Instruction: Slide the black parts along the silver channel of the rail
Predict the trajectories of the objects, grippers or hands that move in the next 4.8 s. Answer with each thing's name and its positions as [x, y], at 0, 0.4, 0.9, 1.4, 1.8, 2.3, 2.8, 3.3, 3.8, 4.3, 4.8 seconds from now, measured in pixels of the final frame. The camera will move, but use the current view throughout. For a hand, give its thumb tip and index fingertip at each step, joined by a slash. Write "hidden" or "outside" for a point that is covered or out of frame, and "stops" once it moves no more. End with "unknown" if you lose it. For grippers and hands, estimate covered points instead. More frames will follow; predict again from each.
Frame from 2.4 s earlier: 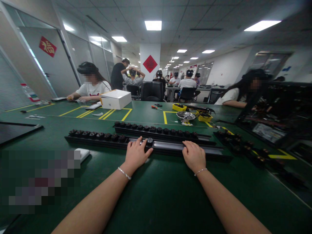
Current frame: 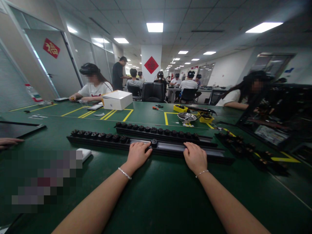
small black plastic part: [154, 143] [155, 143] [157, 143] [158, 143] [159, 143] [160, 144] [161, 144] [164, 144] stops
left hand: [151, 149]/[150, 143] [152, 149]/[151, 143] [153, 150]/[152, 143] [154, 151]/[154, 144] [155, 152]/[155, 144] [156, 155]/[156, 143] [155, 154]/[155, 142] [152, 152]/[154, 146] stops
right hand: [187, 149]/[184, 144] [187, 149]/[184, 144] [187, 149]/[184, 144] [187, 149]/[184, 143] [172, 153]/[168, 147] [170, 155]/[163, 147] [170, 155]/[164, 148] [170, 156]/[166, 149] stops

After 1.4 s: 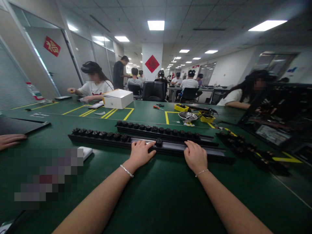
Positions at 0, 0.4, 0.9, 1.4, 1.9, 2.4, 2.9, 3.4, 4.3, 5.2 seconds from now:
small black plastic part: [159, 142] [160, 142] [161, 143] [162, 143] [165, 143] [165, 143] [166, 143] [166, 143] [168, 144] [175, 145]
right hand: [188, 148]/[184, 142] [173, 153]/[169, 146] [170, 154]/[164, 146] [171, 154]/[164, 147] [171, 155]/[167, 148] [172, 154]/[167, 148] [173, 154]/[168, 148] [172, 154]/[168, 148] [173, 153]/[170, 149] [172, 145]/[177, 139]

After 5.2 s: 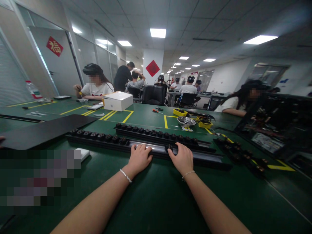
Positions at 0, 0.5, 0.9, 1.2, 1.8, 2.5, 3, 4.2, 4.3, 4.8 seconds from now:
small black plastic part: [174, 149] [173, 149] [173, 148] [173, 148] [173, 148] [175, 148] [176, 148] [179, 149] [179, 149] [181, 149]
right hand: [170, 149]/[176, 143] [169, 147]/[173, 146] [170, 148]/[173, 146] [171, 148]/[174, 144] [171, 149]/[173, 147] [173, 150]/[174, 146] [175, 151]/[175, 148] [178, 151]/[178, 148] [178, 151]/[178, 148] [179, 151]/[181, 147]

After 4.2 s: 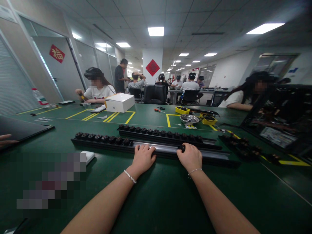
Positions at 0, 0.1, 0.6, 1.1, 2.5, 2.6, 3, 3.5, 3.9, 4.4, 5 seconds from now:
small black plastic part: [182, 148] [183, 148] [185, 148] [187, 148] [191, 148] [192, 148] [195, 149] [197, 150] [198, 150] [201, 150] [203, 151]
right hand: [182, 150]/[182, 147] [182, 150]/[182, 147] [183, 150]/[185, 146] [185, 150]/[187, 146] [189, 151]/[191, 146] [190, 151]/[192, 145] [193, 152]/[194, 146] [195, 152]/[196, 146] [195, 152]/[196, 146] [199, 152]/[200, 146] [200, 152]/[200, 147]

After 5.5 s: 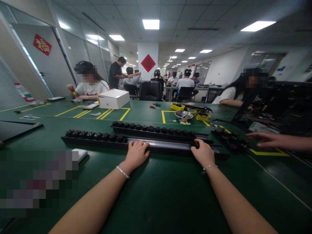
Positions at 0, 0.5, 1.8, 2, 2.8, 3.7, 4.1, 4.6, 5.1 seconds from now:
small black plastic part: [196, 144] [197, 144] [200, 144] [201, 144] [204, 144] [207, 144] [208, 145] stops
right hand: [194, 147]/[195, 141] [195, 147]/[195, 140] [197, 147]/[198, 141] [198, 147]/[199, 141] [201, 147]/[201, 141] [203, 147]/[205, 142] [205, 148]/[206, 142] stops

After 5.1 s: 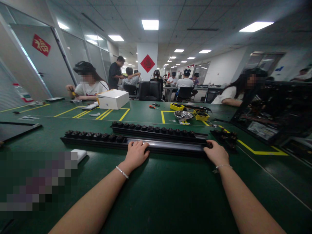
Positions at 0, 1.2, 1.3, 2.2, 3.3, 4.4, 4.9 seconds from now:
small black plastic part: [209, 145] [213, 145] [213, 146] [216, 146] [220, 146] [225, 147] [233, 149]
right hand: [206, 147]/[207, 142] [209, 147]/[210, 143] [209, 148]/[211, 143] [210, 148]/[214, 144] [214, 149]/[216, 143] [219, 149]/[222, 144] [228, 151]/[230, 146]

